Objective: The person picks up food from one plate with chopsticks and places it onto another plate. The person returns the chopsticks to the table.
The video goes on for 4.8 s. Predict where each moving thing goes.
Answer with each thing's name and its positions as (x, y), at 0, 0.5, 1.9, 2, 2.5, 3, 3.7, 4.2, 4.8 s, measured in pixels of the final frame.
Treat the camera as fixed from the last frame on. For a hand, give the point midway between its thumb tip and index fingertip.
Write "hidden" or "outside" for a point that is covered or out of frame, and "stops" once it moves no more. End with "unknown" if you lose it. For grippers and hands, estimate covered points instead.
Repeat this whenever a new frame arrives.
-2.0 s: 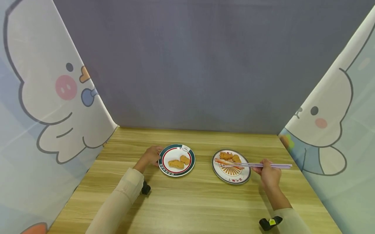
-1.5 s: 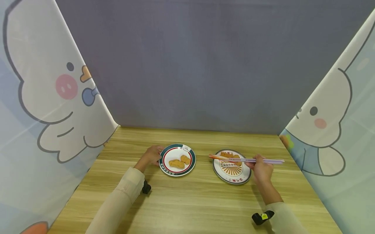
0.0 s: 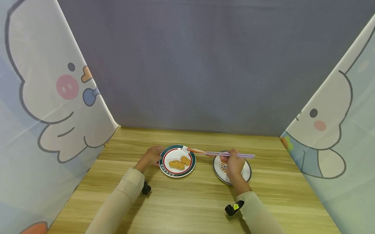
purple chopsticks: (226, 154) (217, 153) (207, 153) (206, 153) (208, 152) (214, 151) (223, 152) (231, 152) (240, 153)
orange shrimp: (196, 150) (189, 151) (183, 152) stops
right hand: (232, 152) (223, 150) (211, 151) (211, 150) (212, 149) (217, 148) (226, 149) (235, 149) (245, 149)

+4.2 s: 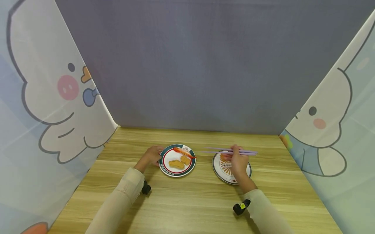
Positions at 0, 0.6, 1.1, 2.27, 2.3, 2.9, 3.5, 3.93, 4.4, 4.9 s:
purple chopsticks: (230, 151) (239, 152) (246, 151) (257, 152) (257, 152) (255, 153) (254, 156) (255, 157) (255, 156) (252, 154)
right hand: (235, 148) (244, 148) (251, 147) (262, 148) (261, 148) (259, 150) (258, 152) (262, 154) (261, 153) (257, 151)

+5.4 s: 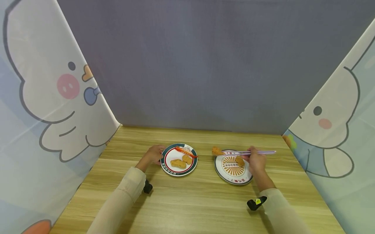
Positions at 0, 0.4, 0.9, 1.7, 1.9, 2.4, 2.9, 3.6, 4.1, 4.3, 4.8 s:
purple chopsticks: (247, 153) (242, 152) (237, 151) (229, 151) (226, 150) (220, 150) (213, 150) (204, 152) (204, 152) (206, 151) (212, 149)
fried chicken drumstick: (217, 151) (212, 151) (208, 151) (200, 150) (198, 150) (191, 150) (185, 150) (179, 152) (174, 153) stops
right hand: (253, 149) (247, 149) (242, 148) (234, 147) (232, 146) (224, 145) (217, 145) (209, 147) (209, 147) (211, 147) (216, 145)

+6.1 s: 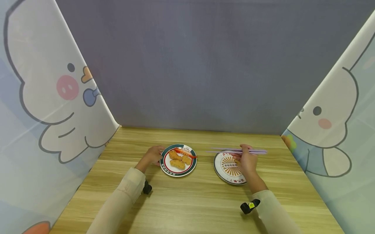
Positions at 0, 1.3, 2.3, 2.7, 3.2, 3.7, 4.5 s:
purple chopsticks: (238, 151) (267, 159) (274, 164) (273, 165) (271, 163) (269, 163) (263, 162)
small fried chicken piece: (239, 161) (239, 161) (239, 161) (238, 161) (238, 161) (237, 160) (230, 157)
right hand: (244, 147) (271, 154) (279, 159) (279, 160) (277, 158) (273, 160) (269, 159)

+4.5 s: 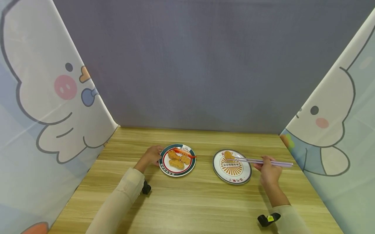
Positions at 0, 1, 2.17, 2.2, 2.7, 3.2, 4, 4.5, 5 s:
purple chopsticks: (262, 162) (236, 158) (216, 160) (215, 160) (206, 161) (203, 162) (206, 161) (215, 156) (215, 160)
small fried chicken piece: (229, 157) (207, 158) (186, 162) (185, 162) (178, 167) (176, 168) stops
right hand: (267, 158) (241, 155) (218, 155) (218, 155) (207, 157) (203, 157) (206, 157) (214, 152) (213, 159)

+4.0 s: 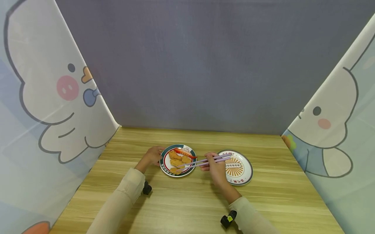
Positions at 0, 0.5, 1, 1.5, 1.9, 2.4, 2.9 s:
purple chopsticks: (206, 161) (215, 157) (216, 160) (212, 174) (209, 182) (208, 185) (207, 188)
right hand: (207, 157) (215, 153) (214, 159) (206, 175) (205, 187) (207, 193) (206, 195)

